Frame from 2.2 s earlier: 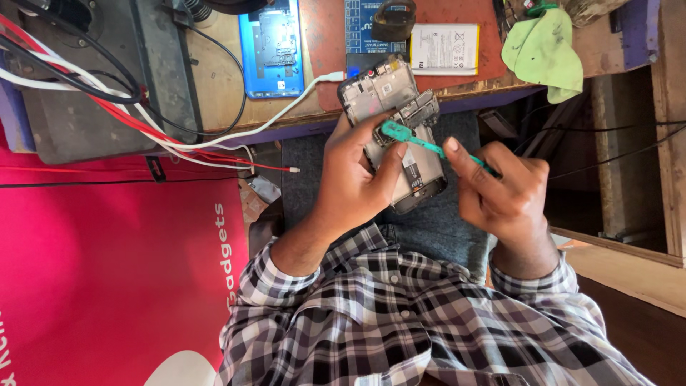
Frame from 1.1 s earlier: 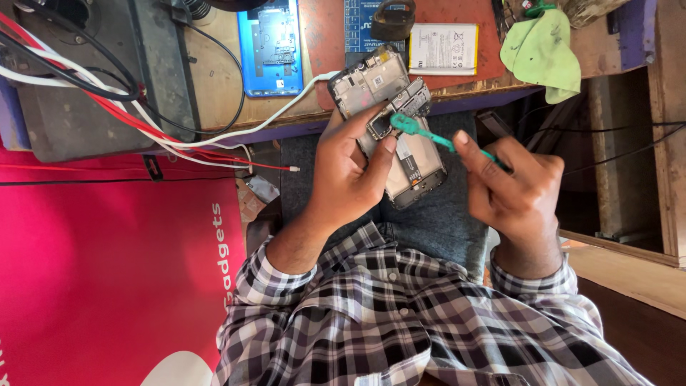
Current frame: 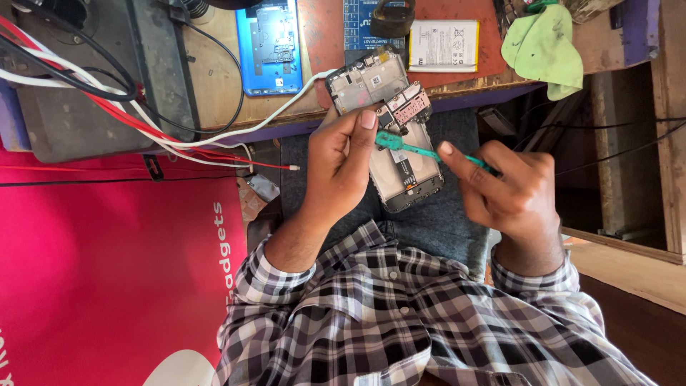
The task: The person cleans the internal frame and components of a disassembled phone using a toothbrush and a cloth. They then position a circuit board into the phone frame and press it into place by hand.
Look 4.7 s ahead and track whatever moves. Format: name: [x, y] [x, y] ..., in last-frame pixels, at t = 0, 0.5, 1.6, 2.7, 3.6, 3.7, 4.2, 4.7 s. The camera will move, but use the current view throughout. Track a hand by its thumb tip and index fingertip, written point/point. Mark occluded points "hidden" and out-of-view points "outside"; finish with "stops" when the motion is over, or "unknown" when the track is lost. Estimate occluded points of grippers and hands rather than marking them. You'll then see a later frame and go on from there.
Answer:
teal toothbrush: [435, 154] [454, 133] [440, 143] [450, 148] [453, 142] stops
disassembled phone frame: [387, 131] [387, 130] [389, 125] [385, 114] [387, 119] [388, 119] stops
left hand: [371, 118]/[380, 139] [373, 121]/[388, 112] [386, 137]/[390, 100] [390, 139]/[393, 97] stops
right hand: [481, 166]/[451, 141] [479, 154]/[459, 129] [469, 160]/[447, 135] [486, 164]/[459, 142] [485, 151]/[463, 132] [484, 150]/[463, 131] [482, 155]/[459, 133] [486, 152]/[464, 129]

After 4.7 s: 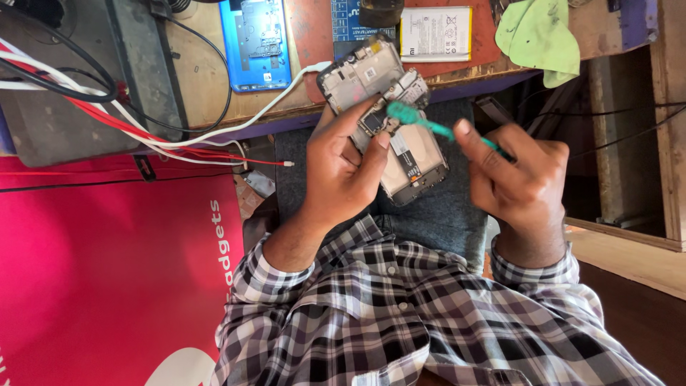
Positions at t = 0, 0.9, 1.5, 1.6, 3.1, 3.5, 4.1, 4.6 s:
teal toothbrush: [448, 133] [454, 144] [439, 142] [443, 130] hidden [542, 35] stops
light green cloth: [539, 36] [539, 36] [539, 36] [539, 36] [534, 22] [515, 122] [486, 152] [450, 147]
disassembled phone frame: [384, 120] [372, 118] [374, 123] [374, 124] [391, 133] [393, 133] [401, 141] [392, 129]
phone circuit board: [396, 102] [387, 102] [386, 102] [385, 102] [397, 105] [404, 119] [403, 123] [411, 118]
left hand: [386, 137]/[382, 96] [362, 120]/[372, 97] [357, 112]/[369, 103] [358, 112]/[370, 105] [386, 122]/[394, 98] [389, 126]/[399, 116] [386, 118]/[401, 118] [399, 132]/[404, 121]
right hand: [483, 147]/[459, 124] [490, 153]/[468, 131] [475, 148]/[453, 128] [481, 136]/[461, 114] outside [567, 86]/[572, 90] [468, 144]/[489, 133] [414, 146]/[419, 143]

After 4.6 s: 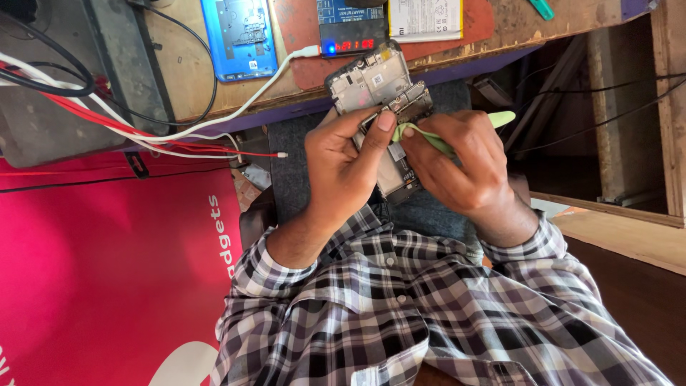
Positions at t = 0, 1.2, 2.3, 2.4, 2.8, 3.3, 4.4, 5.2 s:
light green cloth: [442, 137] [445, 155] [485, 159] [490, 161] [489, 161] [460, 170] [453, 159] [447, 155]
disassembled phone frame: [382, 120] [382, 132] [394, 139] [390, 135] [393, 135] stops
phone circuit board: [401, 107] [402, 123] [454, 128] [463, 128] [466, 109] [416, 115] [422, 135] [417, 127]
left hand: [389, 123]/[394, 111] [399, 125]/[397, 134] [385, 116]/[410, 120] [380, 114]/[405, 116] [398, 124]/[413, 116] [401, 123]/[409, 135] [422, 150]/[420, 127] [413, 143]/[416, 126]
right hand: [406, 136]/[410, 133] [444, 139]/[466, 120] [461, 124]/[472, 123] [479, 119]/[487, 121] [495, 100]/[486, 90] [455, 115]/[456, 99] [456, 129]/[468, 120] [418, 129]/[433, 124]

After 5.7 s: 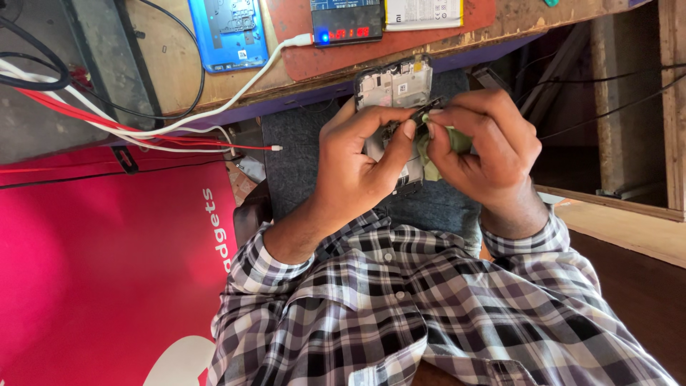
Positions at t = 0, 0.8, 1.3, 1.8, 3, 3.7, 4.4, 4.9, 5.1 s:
light green cloth: [448, 145] [433, 167] [445, 148] [450, 146] [457, 143] [445, 148] [441, 147] [437, 147] [435, 152]
phone circuit board: [414, 116] [407, 124] [412, 117] [414, 117] [410, 125] [409, 122] [408, 119] [408, 120] [401, 125]
right hand: [427, 114]/[437, 111] [424, 119]/[432, 114] [424, 118]/[434, 115] [425, 121]/[437, 117] [429, 115]/[440, 111] [425, 115]/[433, 116] [423, 119]/[424, 117] [428, 122]/[439, 111] [422, 122]/[428, 114]

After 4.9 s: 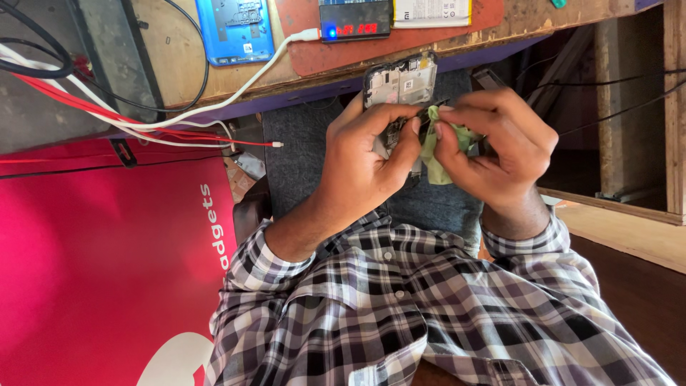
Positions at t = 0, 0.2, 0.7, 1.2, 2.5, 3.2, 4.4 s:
light green cloth: [442, 145] [439, 150] [450, 144] [443, 159] [457, 149] [459, 143] [459, 142]
phone circuit board: [413, 118] [405, 123] [411, 133] [417, 129] [417, 130] [409, 141] [410, 141]
left hand: [414, 128]/[418, 111] [413, 128]/[416, 108] [421, 140]/[423, 120] stops

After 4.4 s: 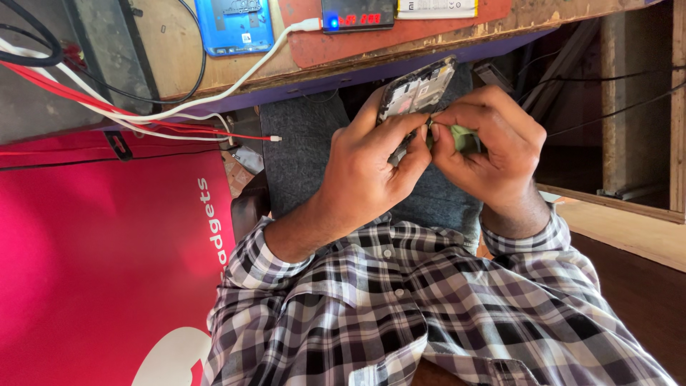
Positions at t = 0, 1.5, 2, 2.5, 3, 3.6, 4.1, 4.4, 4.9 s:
light green cloth: [462, 138] [466, 140] [466, 140] [462, 141] [464, 140] [462, 146] [463, 143] [488, 160] [453, 154]
disassembled phone frame: [411, 107] [413, 109] [412, 110] [411, 109] [409, 110] [409, 118] [410, 117] [416, 147] [403, 130]
phone circuit board: [412, 137] [413, 139] [412, 139] [411, 137] [411, 135] [414, 132] [414, 128] [431, 152] [425, 134]
left hand: [425, 140]/[424, 116] [428, 143]/[427, 119] [429, 142]/[427, 121] [427, 141]/[427, 120] [424, 140]/[427, 119] [423, 136]/[426, 121] [424, 136]/[425, 121] [427, 150]/[426, 138] [423, 143]/[421, 126]
right hand: [434, 119]/[445, 112] [435, 121]/[447, 115] [436, 121]/[449, 115] [433, 124]/[446, 114] [434, 123]/[449, 113] [430, 126]/[448, 115] [439, 119]/[453, 113] [511, 117]/[519, 114] [447, 132]/[461, 133]

